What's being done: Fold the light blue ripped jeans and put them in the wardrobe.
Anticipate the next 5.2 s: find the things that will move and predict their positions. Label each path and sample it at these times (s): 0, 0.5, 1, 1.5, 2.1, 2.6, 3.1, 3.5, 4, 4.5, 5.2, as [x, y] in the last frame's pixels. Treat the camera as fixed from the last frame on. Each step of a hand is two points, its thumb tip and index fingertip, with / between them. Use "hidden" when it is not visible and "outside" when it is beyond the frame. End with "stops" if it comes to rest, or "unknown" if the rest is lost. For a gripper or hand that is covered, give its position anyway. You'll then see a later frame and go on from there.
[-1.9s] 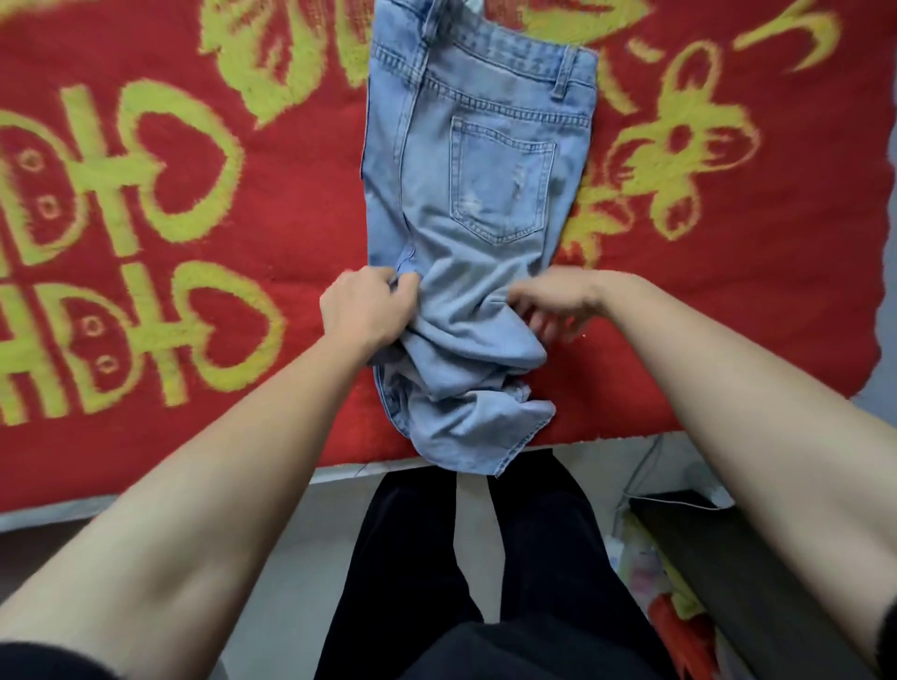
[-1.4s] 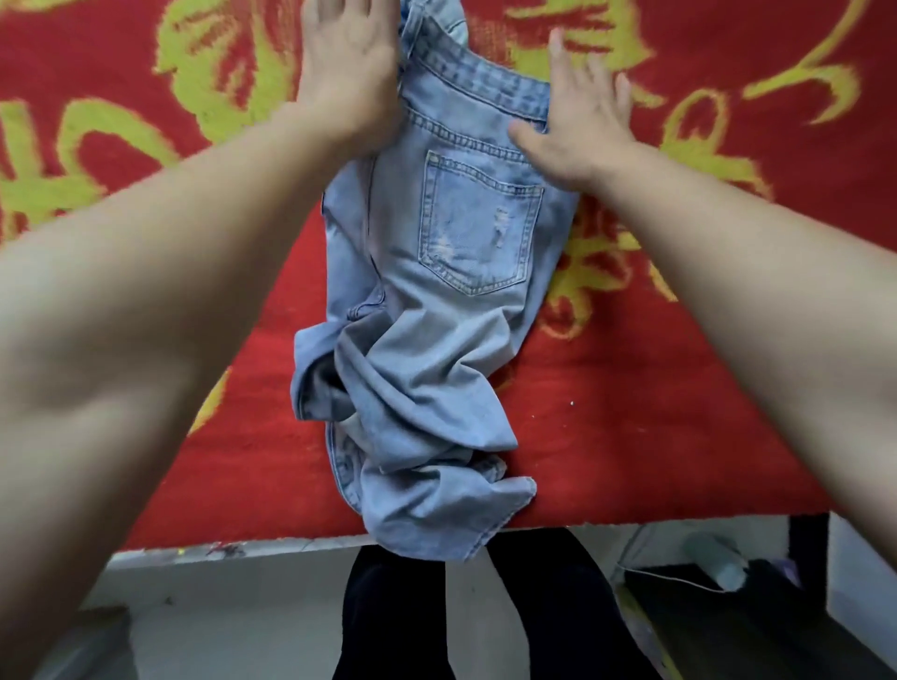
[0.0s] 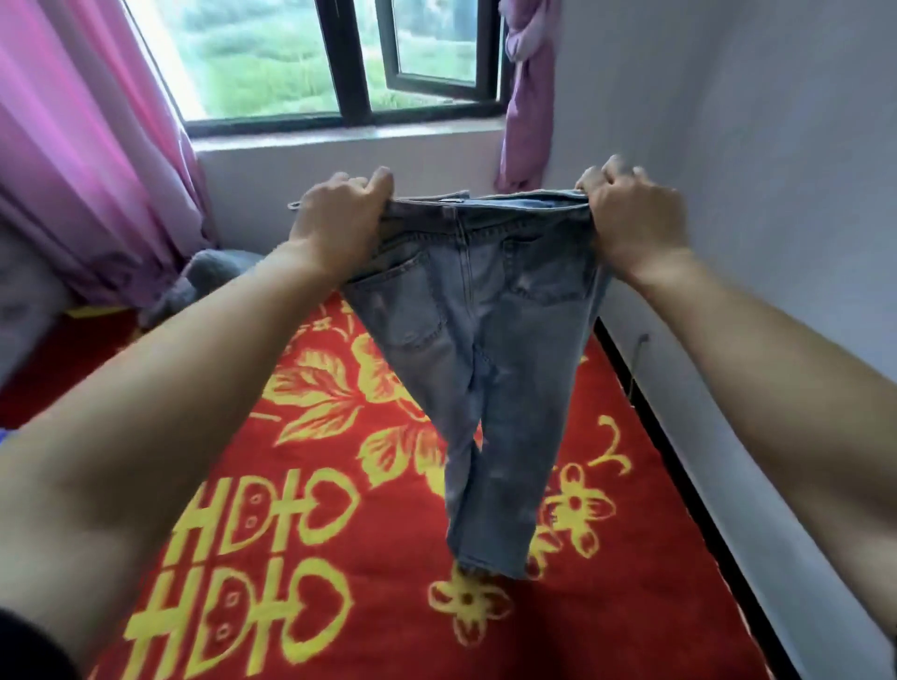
light blue ripped jeans: [484, 358] [478, 442] [493, 534] [475, 370] [446, 143] [437, 277] [431, 218] [399, 206] [443, 490] [454, 520] [459, 575]
left hand: [378, 220]/[372, 192] [397, 399]/[393, 391] [387, 622]/[399, 619] [396, 312]/[403, 302] outside/[317, 6] [360, 174]/[339, 205] [314, 90]/[316, 93] [283, 154]/[294, 154] [355, 579]/[374, 571] outside outside
right hand: [609, 196]/[598, 187] [574, 404]/[591, 376] [599, 612]/[581, 596] [581, 305]/[566, 284] outside [542, 139]/[550, 152] [545, 51]/[541, 45] [542, 111]/[536, 113] [547, 539]/[532, 533] outside outside/[525, 666]

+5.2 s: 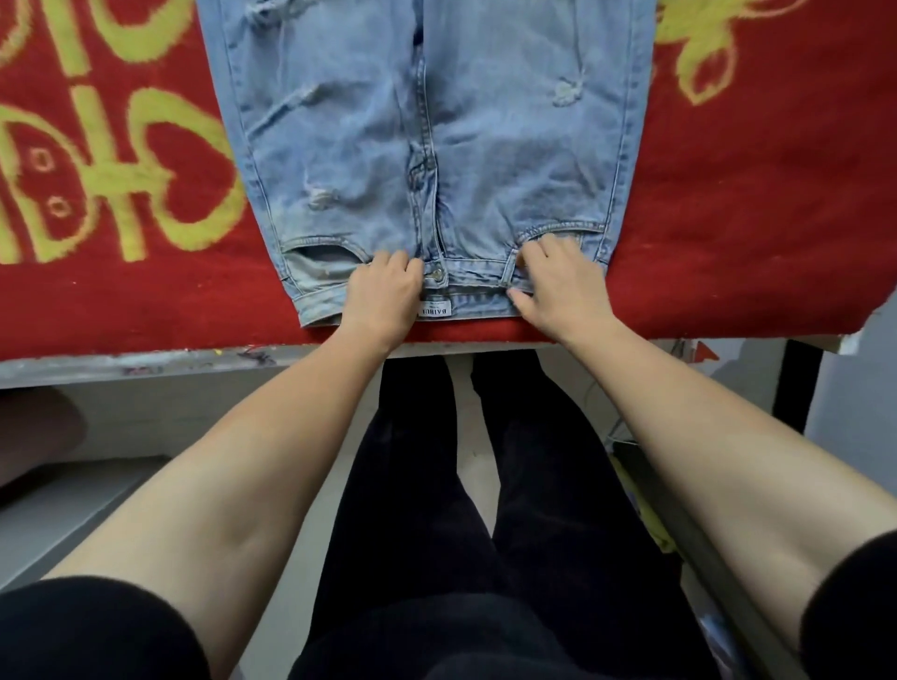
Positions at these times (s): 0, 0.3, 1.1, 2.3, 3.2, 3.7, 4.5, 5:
light blue ripped jeans: [435, 133] [433, 132] [428, 134] [324, 137] [302, 82] [323, 34] [326, 3] outside
left hand: [394, 305]/[398, 293] [403, 323]/[403, 309] [535, 290]/[522, 289] [318, 311]/[307, 308] [288, 279]/[272, 281] [244, 86]/[238, 95] outside outside
right hand: [514, 295]/[531, 269] [528, 305]/[536, 294] [618, 154]/[633, 157] [269, 73]/[283, 82] [253, 70]/[251, 67] [387, 14]/[412, 20] outside outside

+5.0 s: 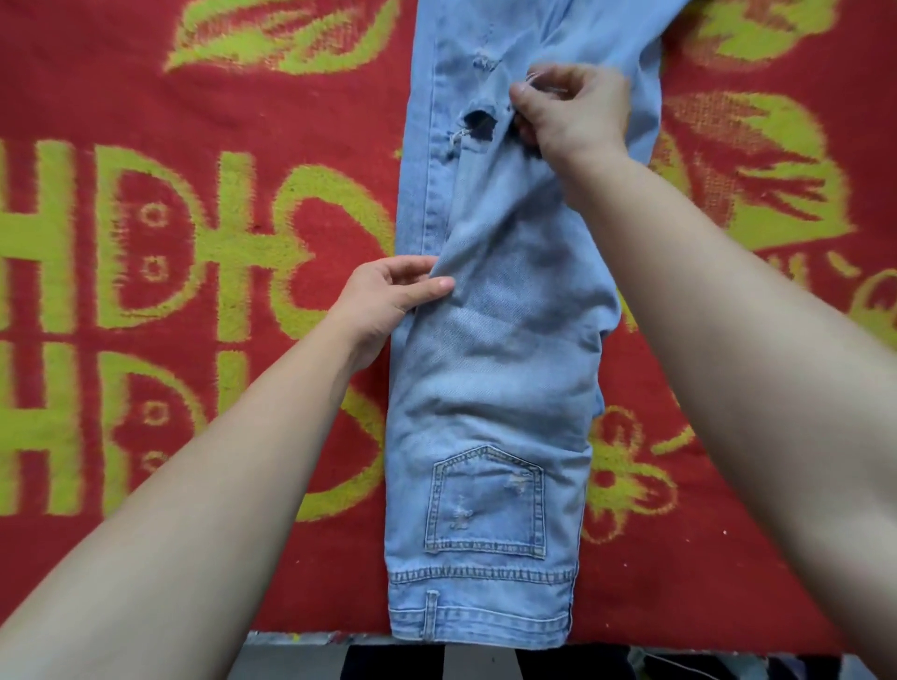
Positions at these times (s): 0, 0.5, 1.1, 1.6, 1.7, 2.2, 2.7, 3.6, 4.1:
light blue ripped jeans: [505, 315] [507, 309] [485, 321] [490, 326] [490, 330] [491, 373] [477, 462] [501, 542] [490, 377]
left hand: [450, 291]/[446, 274] [458, 283]/[453, 280] [416, 263]/[407, 272] [412, 262]/[381, 260] [418, 280]/[384, 283] [419, 532]/[404, 564] [401, 649]/[377, 665] [378, 588]/[364, 559] [419, 460]/[372, 442]
right hand: [511, 90]/[526, 88] [531, 105]/[565, 71] [433, 114]/[421, 86] [514, 213]/[541, 170] [546, 233]/[578, 201] [526, 544]/[555, 556] [507, 641]/[531, 637] [616, 599]/[601, 617] [547, 471]/[589, 439]

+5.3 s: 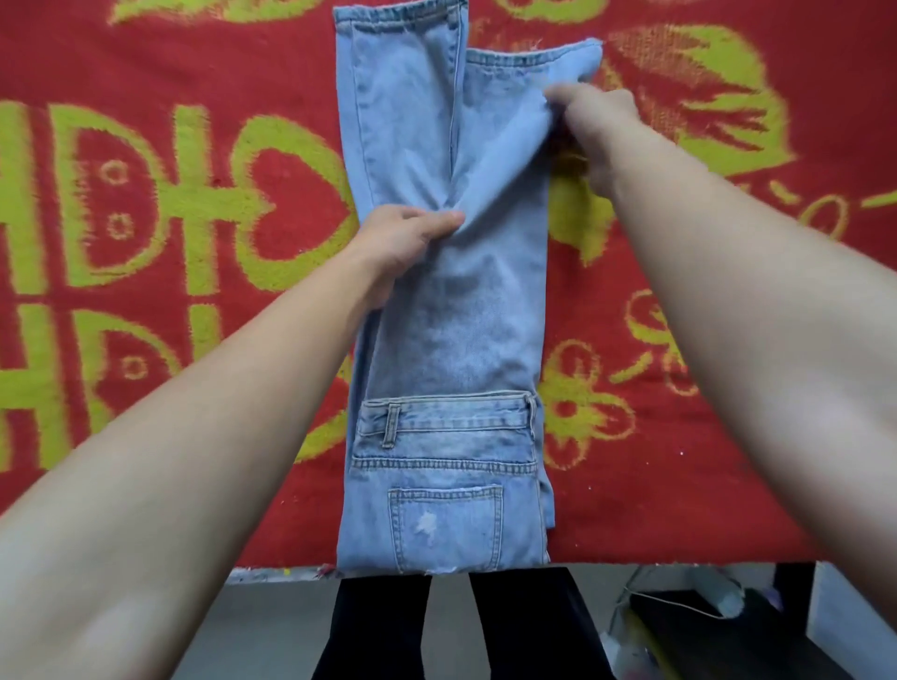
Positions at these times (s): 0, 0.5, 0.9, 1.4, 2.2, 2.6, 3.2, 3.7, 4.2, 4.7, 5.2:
light blue ripped jeans: [451, 315] [449, 308] [438, 298] [437, 284] [436, 289] [434, 296] [437, 299] [435, 268] [437, 386] [438, 380] [439, 379]
left hand: [473, 211]/[453, 233] [484, 190]/[466, 188] [377, 133]/[378, 128] [327, 101]/[341, 152] [367, 180]/[337, 197] [377, 350]/[349, 368] [376, 82]/[377, 78] [352, 30]/outside [354, 391]/[380, 364] [399, 262]/[387, 218] [386, 262]/[372, 234]
right hand: [536, 89]/[557, 104] [588, 46]/[583, 66] [463, 14]/[463, 55] [489, 70]/[494, 82] [473, 100]/[497, 129] [484, 239]/[503, 258] [460, 51]/[466, 67] [502, 20]/outside [540, 372]/[492, 352] [464, 274]/[478, 214] [477, 246]/[489, 226]

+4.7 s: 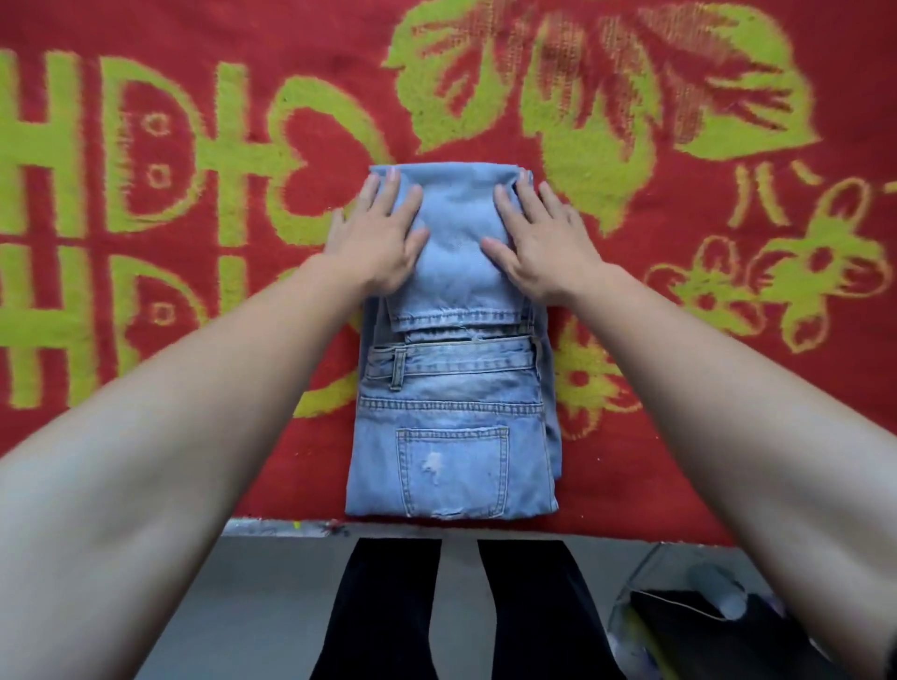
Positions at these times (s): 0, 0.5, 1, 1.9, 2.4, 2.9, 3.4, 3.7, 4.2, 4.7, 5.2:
light blue ripped jeans: [454, 341] [456, 339] [458, 449] [458, 432] [458, 434] [457, 437] [482, 502] hidden hidden hidden hidden
left hand: [423, 221]/[413, 180] [410, 220]/[399, 192] [381, 418]/[393, 385] [429, 425]/[420, 375] [436, 454]/[422, 403] [417, 434]/[402, 427] [68, 377]/[240, 415] unknown
right hand: [486, 235]/[502, 179] [501, 206]/[512, 189] [549, 406]/[514, 368] [490, 426]/[510, 369] [477, 458]/[512, 399] [491, 428]/[512, 421] [892, 298]/[669, 313] unknown

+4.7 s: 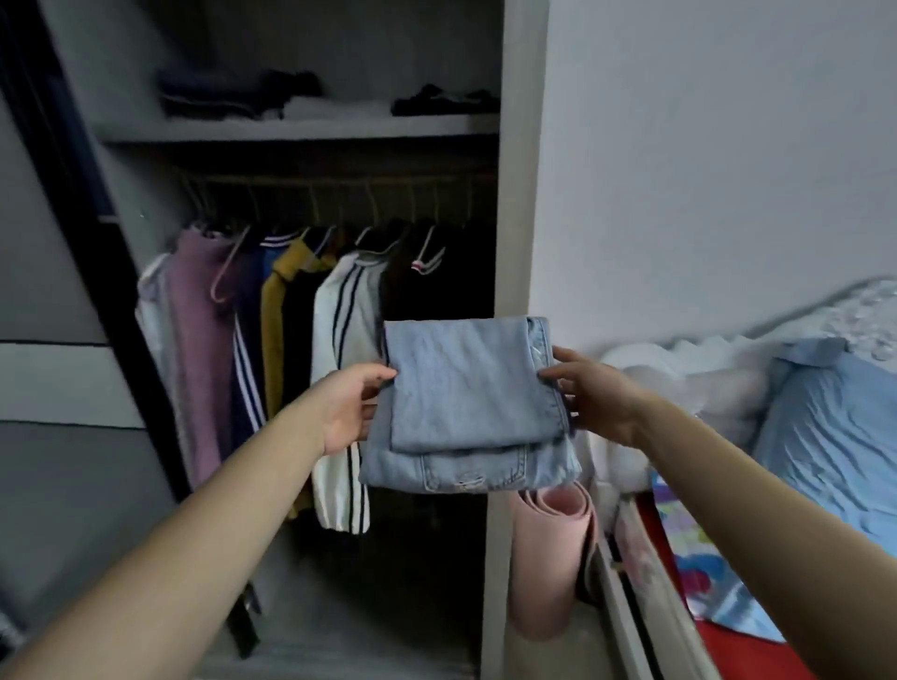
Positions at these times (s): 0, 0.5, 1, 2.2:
light blue ripped jeans: [469, 404] [314, 131] [302, 51] [343, 95]
left hand: [398, 376]/[407, 373] [231, 103]/[239, 109] [236, 19]/[249, 30] [307, 80]/[311, 91]
right hand: [540, 380]/[525, 354] [382, 95]/[363, 72] [351, 14]/[343, 7] [365, 63]/[372, 80]

